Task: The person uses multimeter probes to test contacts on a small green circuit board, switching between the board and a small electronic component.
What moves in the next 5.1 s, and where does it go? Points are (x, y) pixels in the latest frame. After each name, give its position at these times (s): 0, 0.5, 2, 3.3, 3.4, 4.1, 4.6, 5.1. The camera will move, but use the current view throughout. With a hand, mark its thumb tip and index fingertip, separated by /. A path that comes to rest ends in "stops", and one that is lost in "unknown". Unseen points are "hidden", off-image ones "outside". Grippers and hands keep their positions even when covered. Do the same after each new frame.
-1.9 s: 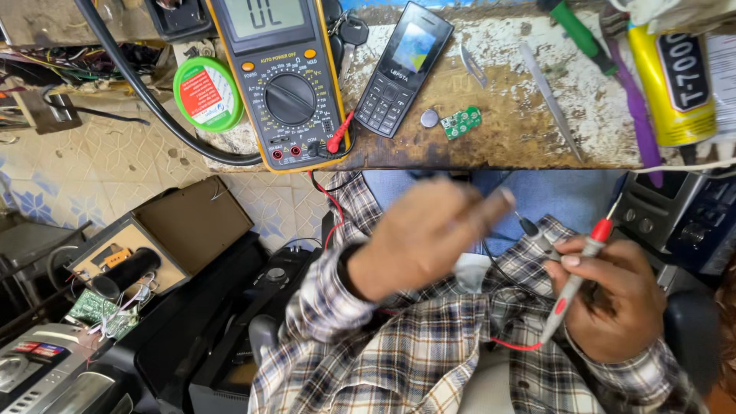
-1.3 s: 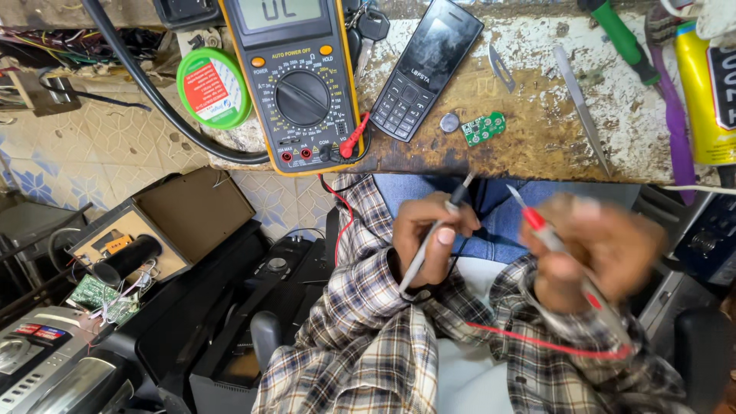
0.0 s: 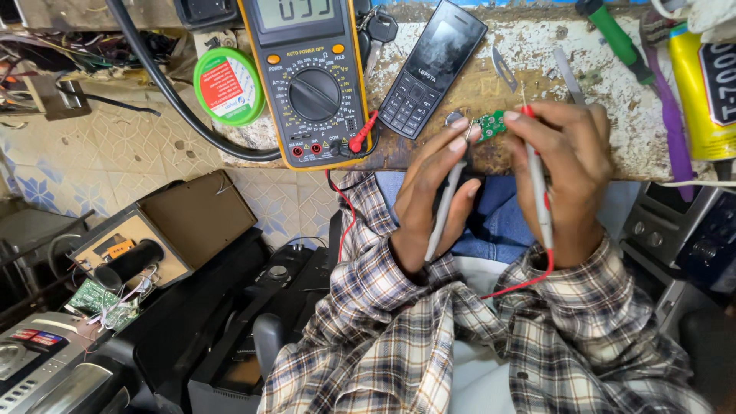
red-tipped multimeter probe: (538, 182) (534, 183) (576, 180) (576, 217) stops
black-tipped multimeter probe: (445, 207) (446, 231) (417, 212) (436, 217) stops
small green circuit board: (489, 125) (483, 144) (490, 139) (490, 146) stops
left hand: (474, 185)/(463, 148) (477, 215)/(475, 178) (469, 188)/(478, 167) (479, 184)/(477, 159) (479, 182)/(479, 160) stops
right hand: (508, 135)/(509, 114) (502, 135)/(492, 129) (502, 141)/(517, 128) (501, 161)/(512, 159) stops

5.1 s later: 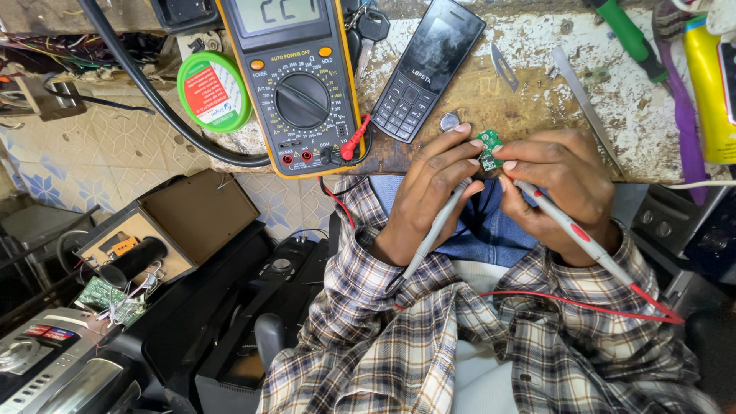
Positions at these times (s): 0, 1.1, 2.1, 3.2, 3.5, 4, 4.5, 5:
red-tipped multimeter probe: (576, 229) (583, 224) (581, 224) (588, 218) (584, 217) (580, 219) (578, 219) hidden
right hand: (501, 167)/(511, 169) (504, 165)/(513, 167) (501, 163)/(510, 167) (506, 167)/(516, 164) (505, 165)/(514, 164) (502, 167)/(511, 167) (504, 165)/(511, 167) (510, 179)/(522, 170)

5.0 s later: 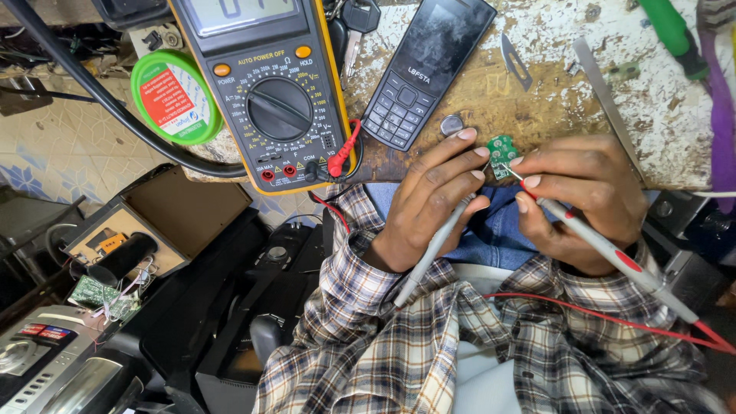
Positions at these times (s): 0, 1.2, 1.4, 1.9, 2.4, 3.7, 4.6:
red-tipped multimeter probe: hidden (541, 286) (536, 285) (576, 280) (578, 269) (609, 298) outside
black-tipped multimeter probe: (436, 247) (461, 319) (463, 319) (535, 304) (578, 290) (611, 313) outside
small green circuit board: (503, 156) (501, 164) (501, 164) (501, 164) (503, 164) outside outside
left hand: (484, 204)/(482, 175) (522, 293)/(521, 275) (520, 295)/(516, 268) (490, 247)/(507, 236) (522, 208)/(513, 184) outside outside
right hand: (520, 196)/(534, 186) (511, 260)/(512, 237) (497, 272)/(507, 233) (544, 245)/(556, 216) (549, 231)/(553, 209) (589, 275)/(574, 246) unknown

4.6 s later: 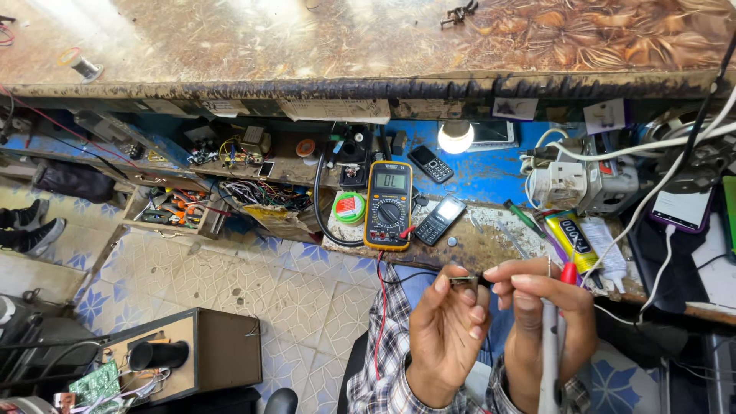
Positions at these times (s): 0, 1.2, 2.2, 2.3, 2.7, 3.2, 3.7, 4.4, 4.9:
red-tipped multimeter probe: (562, 334) (609, 344) (598, 334) (598, 334) (597, 335) (598, 336) (597, 335) (594, 331) (594, 327)
black-tipped multimeter probe: (549, 356) (603, 370) (593, 357) (592, 357) (592, 358) (593, 359) (591, 359) (590, 355) (591, 351)
small green circuit board: (465, 281) (513, 324) (512, 318) (512, 318) (513, 318) (512, 319) (513, 317) (512, 314) (510, 309)
left hand: (444, 281)/(462, 273) (487, 310)/(505, 311) (486, 305)/(504, 307) (486, 305)/(504, 307) (486, 306)/(503, 306) (486, 306)/(503, 307) (486, 305)/(503, 306) stops
right hand: (526, 296)/(528, 287) (567, 326)/(560, 316) (556, 316)/(551, 310) (554, 317)/(550, 310) (554, 318)/(550, 311) (556, 318)/(551, 311) (554, 318)/(549, 311) (551, 315)/(547, 306) (551, 309)/(546, 300)

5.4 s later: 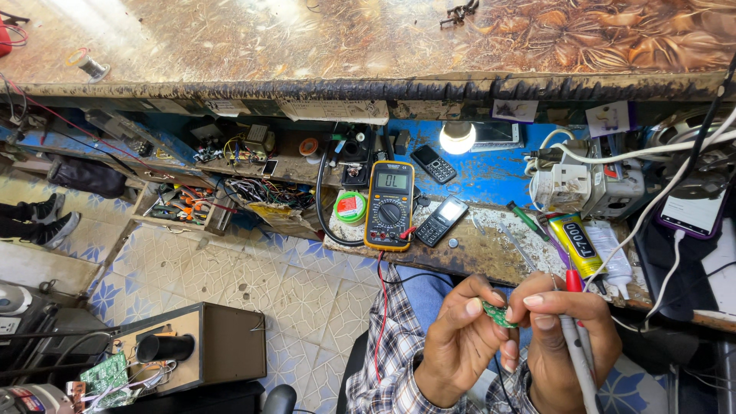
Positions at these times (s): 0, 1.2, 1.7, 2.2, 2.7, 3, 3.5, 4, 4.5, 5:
red-tipped multimeter probe: (583, 336) (646, 314) (628, 273) (642, 275) (645, 318) (515, 336) (451, 379) stops
black-tipped multimeter probe: (578, 361) (636, 335) (621, 288) (637, 292) (643, 326) (510, 352) (441, 394) stops
small green circuit board: (498, 315) (484, 253) (487, 251) (482, 251) stops
bunch of black-headed keys: (421, 202) (421, 202) (421, 202) (421, 202) (420, 200) (419, 199) (418, 197) (435, 229) (458, 299) (461, 313)
left hand: (478, 305)/(496, 305) (481, 265)/(475, 255) (487, 255)/(486, 252) (485, 263)/(484, 256) (428, 203)/(431, 200) (420, 199)/(420, 197) (414, 192)/(416, 190) (437, 216)/(440, 207) (454, 276)/(458, 264) (454, 285)/(462, 276)
right hand: (540, 317)/(536, 307) (613, 284)/(617, 278) (600, 252)/(603, 252) (612, 252)/(614, 252) (584, 270)/(588, 263) (494, 327)/(485, 316) (468, 382)/(444, 351) (460, 299)/(473, 264) (467, 293)/(461, 272) (490, 291)/(482, 282)

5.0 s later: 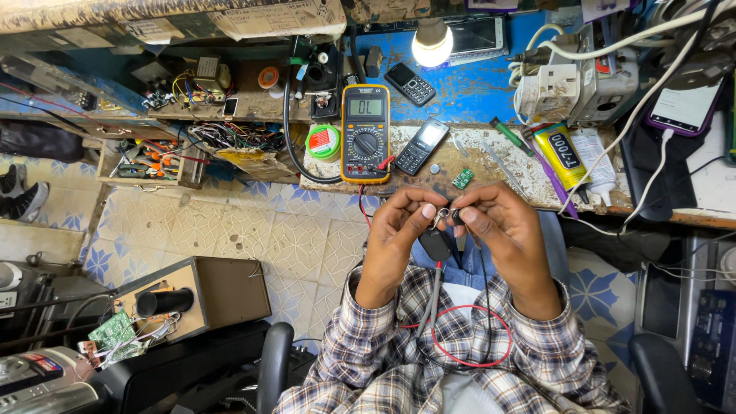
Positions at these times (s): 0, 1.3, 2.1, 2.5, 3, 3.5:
bunch of black-headed keys: (439, 233) (451, 218) (448, 225) (449, 229) (438, 226) (442, 227)
left hand: (431, 206)/(439, 196) (446, 213)/(443, 203) (443, 230)/(445, 223) (445, 226)/(448, 214) (435, 221)/(437, 211) (436, 225)/(439, 215)
right hand: (469, 207)/(460, 200) (461, 209)/(454, 206) (455, 219)/(445, 207) (467, 215)/(461, 215) (444, 229)/(446, 223) (452, 223)/(455, 223)

